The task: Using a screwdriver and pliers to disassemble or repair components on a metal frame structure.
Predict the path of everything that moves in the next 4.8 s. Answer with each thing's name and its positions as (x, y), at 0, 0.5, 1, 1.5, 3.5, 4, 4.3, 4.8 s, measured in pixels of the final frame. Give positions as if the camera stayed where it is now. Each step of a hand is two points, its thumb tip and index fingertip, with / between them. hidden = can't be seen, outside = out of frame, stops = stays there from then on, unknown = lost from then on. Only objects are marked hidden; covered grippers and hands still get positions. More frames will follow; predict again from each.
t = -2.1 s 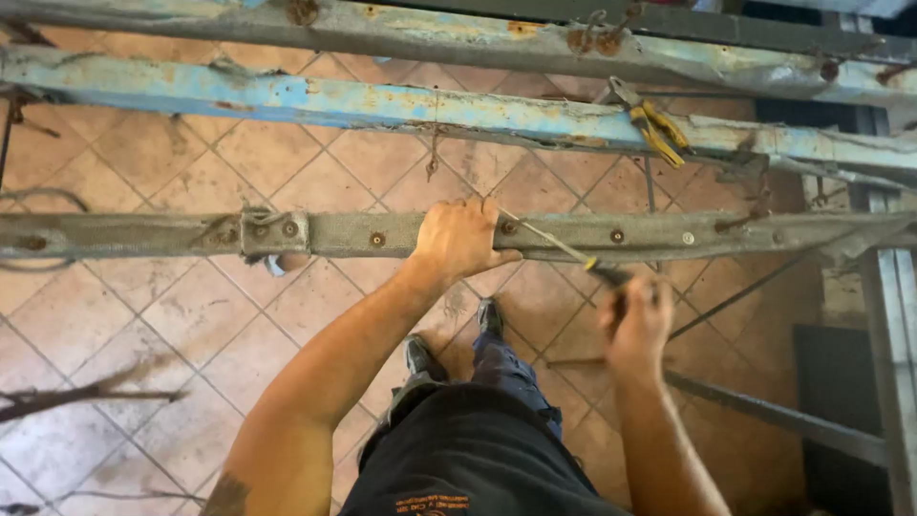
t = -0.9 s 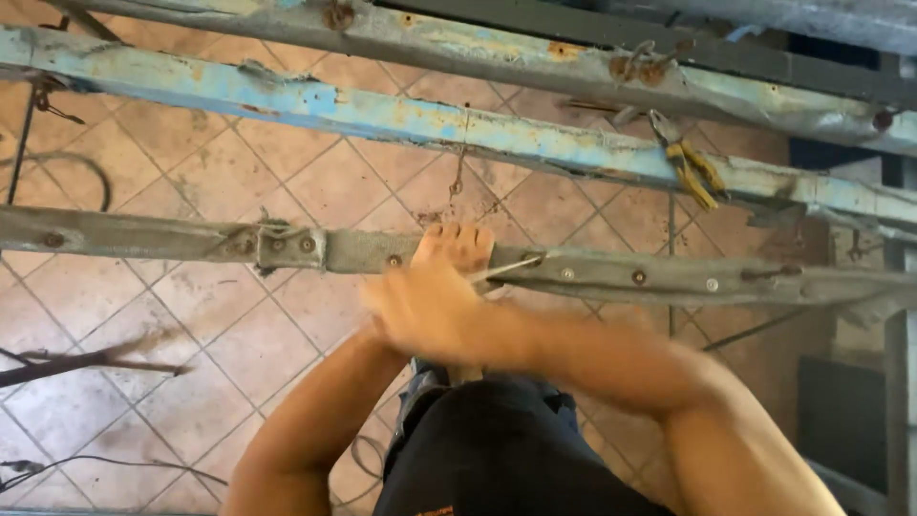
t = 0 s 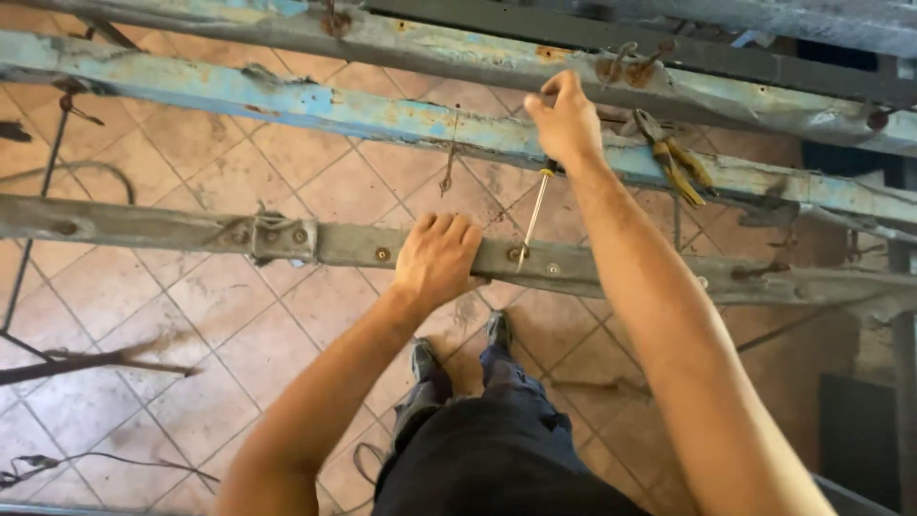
black and yellow screwdriver: (546, 179) (535, 168) hidden hidden (479, 296) (553, 174) (458, 276) (572, 177)
left hand: (486, 278)/(471, 241) (498, 292)/(500, 288) (505, 300)/(505, 307) (418, 251)/(409, 249) (419, 256)/(408, 223) (433, 258)/(413, 224) stops
right hand: (531, 97)/(545, 96) (492, 96)/(510, 80) (378, 234)/(359, 229) (374, 183)/(369, 170) (410, 323)/(412, 329) (594, 91)/(593, 81) (388, 300)/(397, 287) (608, 119)/(631, 103)

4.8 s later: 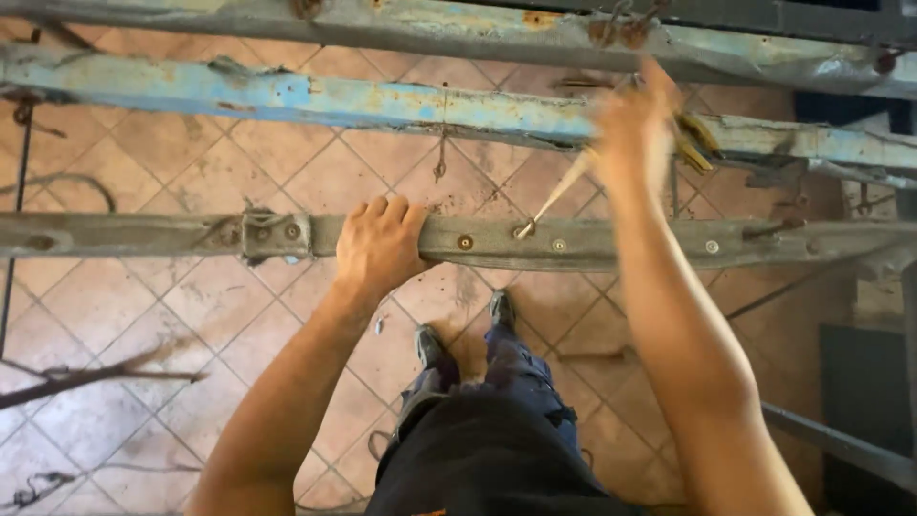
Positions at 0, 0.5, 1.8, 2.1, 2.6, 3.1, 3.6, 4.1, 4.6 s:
black and yellow screwdriver: (582, 163) (557, 309) hidden (540, 314) (576, 275) (606, 244) (506, 313) (560, 166) (551, 169)
left hand: (433, 258)/(416, 226) (441, 258)/(413, 225) (425, 249)/(404, 217) (435, 262)/(408, 228) (425, 265)/(408, 235) (425, 260)/(405, 234) (424, 261)/(402, 236) (428, 274)/(429, 250) (466, 247)/(494, 245)
right hand: (618, 99)/(641, 79) (556, 372)/(554, 380) (450, 110)/(434, 123) (520, 390)/(512, 376) (418, 142)/(438, 153) (672, 217)/(683, 225) (454, 379)/(459, 386) (570, 103)/(600, 55) (426, 170)/(402, 112)

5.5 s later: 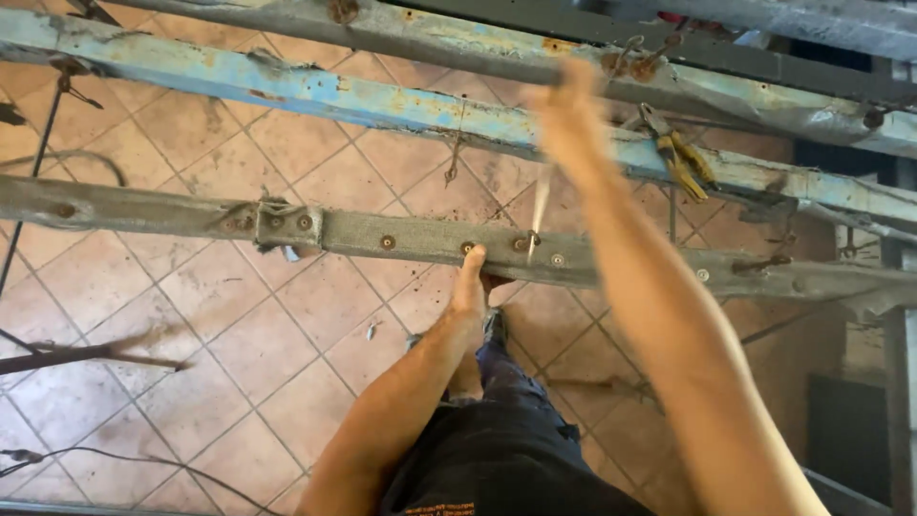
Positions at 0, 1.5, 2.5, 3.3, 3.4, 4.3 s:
black and yellow screwdriver: (545, 175) (591, 289) (613, 240) (583, 289) (611, 259) (607, 272)
right hand: (551, 106)/(555, 75) (604, 328)/(628, 316) (665, 239)/(671, 231) (619, 319)/(615, 321) (662, 255)/(673, 248) (671, 270)/(654, 271)

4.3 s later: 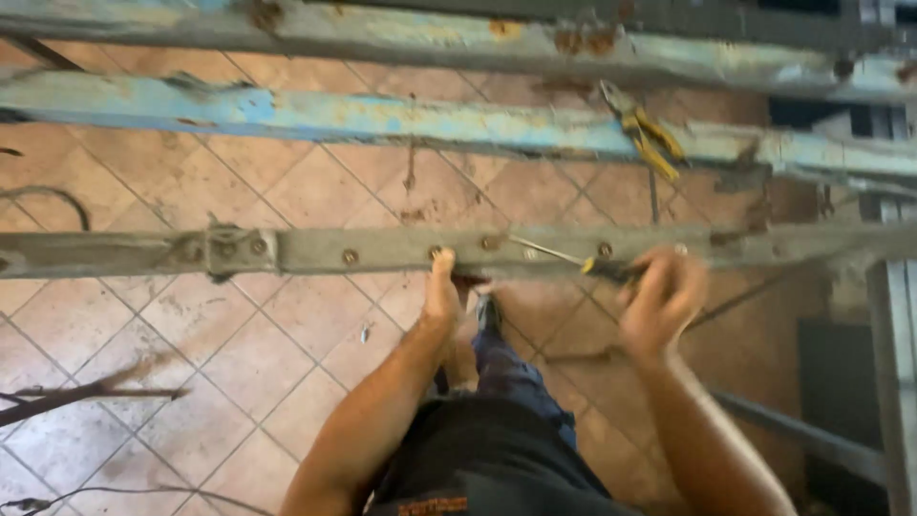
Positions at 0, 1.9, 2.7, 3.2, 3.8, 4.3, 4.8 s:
black and yellow screwdriver: (585, 264) (581, 244) (559, 286) (567, 255) (576, 219) (460, 306) (540, 271)
right hand: (650, 255)/(632, 258) (646, 215)/(643, 218) (614, 318)/(604, 326) (368, 227)/(378, 214) (635, 177)/(646, 179) (386, 383)/(389, 382) (663, 310)/(608, 304)

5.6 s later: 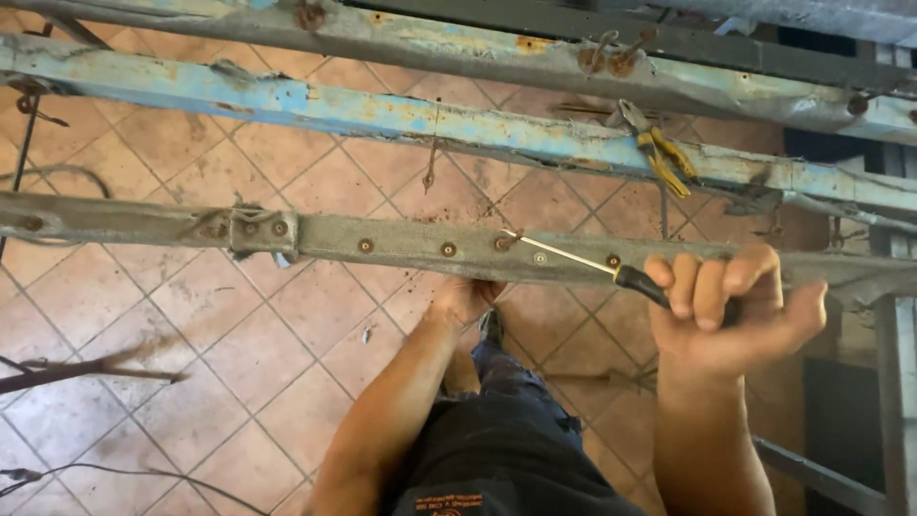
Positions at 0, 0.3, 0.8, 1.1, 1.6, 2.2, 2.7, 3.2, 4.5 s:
black and yellow screwdriver: (613, 272) (582, 273) (605, 236) (611, 226) (622, 232) (628, 258) (608, 258) (733, 271) (593, 429)
rusty eye bolt: (512, 238) (510, 237) (511, 242) (503, 229) (511, 231) (516, 241) (504, 240) (557, 186) (607, 351)
left hand: (458, 271)/(471, 257) (441, 275)/(454, 259) (444, 268)/(457, 249) (444, 281)/(456, 259) (484, 274)/(496, 249) (484, 251)/(499, 240) (480, 233)/(497, 240) (481, 234)/(485, 239) (476, 249)/(484, 249)
right hand: (813, 291)/(727, 295) (729, 357)/(679, 357) (647, 269)/(637, 212) (503, 237)/(524, 235) (508, 239)/(528, 236) (517, 245)/(535, 243) (509, 254)/(523, 253) (565, 212)/(597, 218) (648, 364)/(640, 372)

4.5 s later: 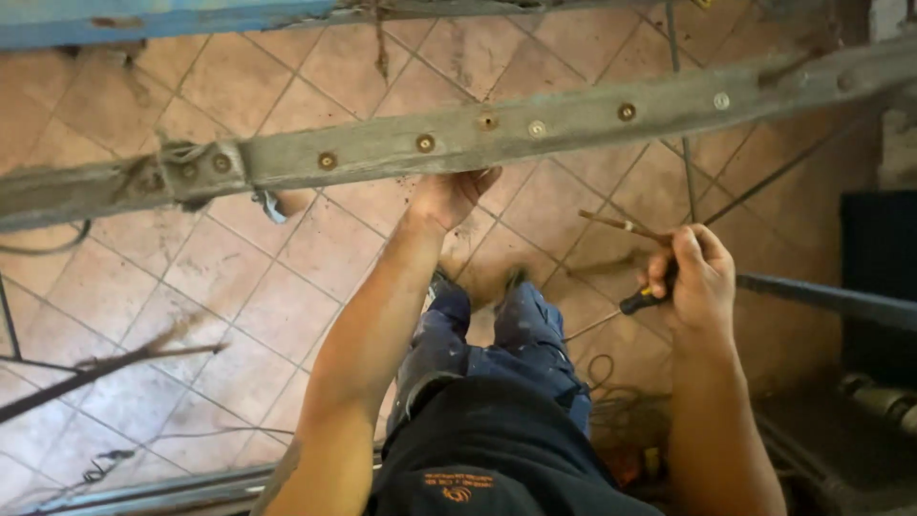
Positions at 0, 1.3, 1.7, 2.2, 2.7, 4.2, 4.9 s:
black and yellow screwdriver: (626, 308) (419, 307) (449, 261) (463, 236) (464, 227) hidden (503, 349)
rusty eye bolt: (630, 228) (502, 245) (480, 242) (450, 174) hidden (495, 328) hidden
left hand: (463, 141)/(472, 139) (437, 246)/(438, 231) (448, 210)/(448, 217) (444, 167)/(433, 182) unknown
right hand: (682, 228)/(672, 238) (525, 255)/(514, 266) (445, 285)/(444, 253) (487, 220)/(484, 212) (504, 193)/(503, 174) (491, 328)/(500, 317) (489, 350)/(488, 347)

